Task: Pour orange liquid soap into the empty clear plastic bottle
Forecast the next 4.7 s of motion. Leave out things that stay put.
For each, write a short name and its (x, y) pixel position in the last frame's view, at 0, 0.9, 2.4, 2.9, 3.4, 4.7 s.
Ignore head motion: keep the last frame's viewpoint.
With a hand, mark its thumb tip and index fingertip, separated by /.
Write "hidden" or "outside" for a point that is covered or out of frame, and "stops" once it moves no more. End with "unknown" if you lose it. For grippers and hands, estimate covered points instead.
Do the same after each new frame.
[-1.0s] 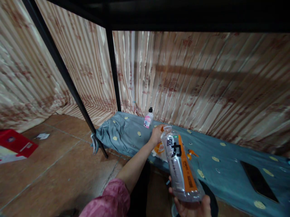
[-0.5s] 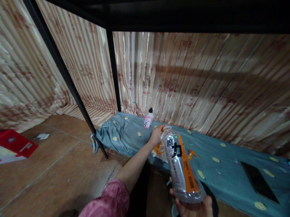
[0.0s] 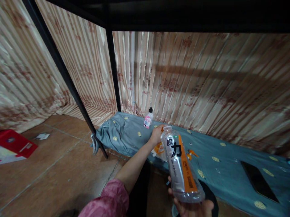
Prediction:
right hand: (212, 199)/(183, 178) (210, 195)/(184, 178) (210, 194)/(184, 178) (209, 194)/(184, 178) stops

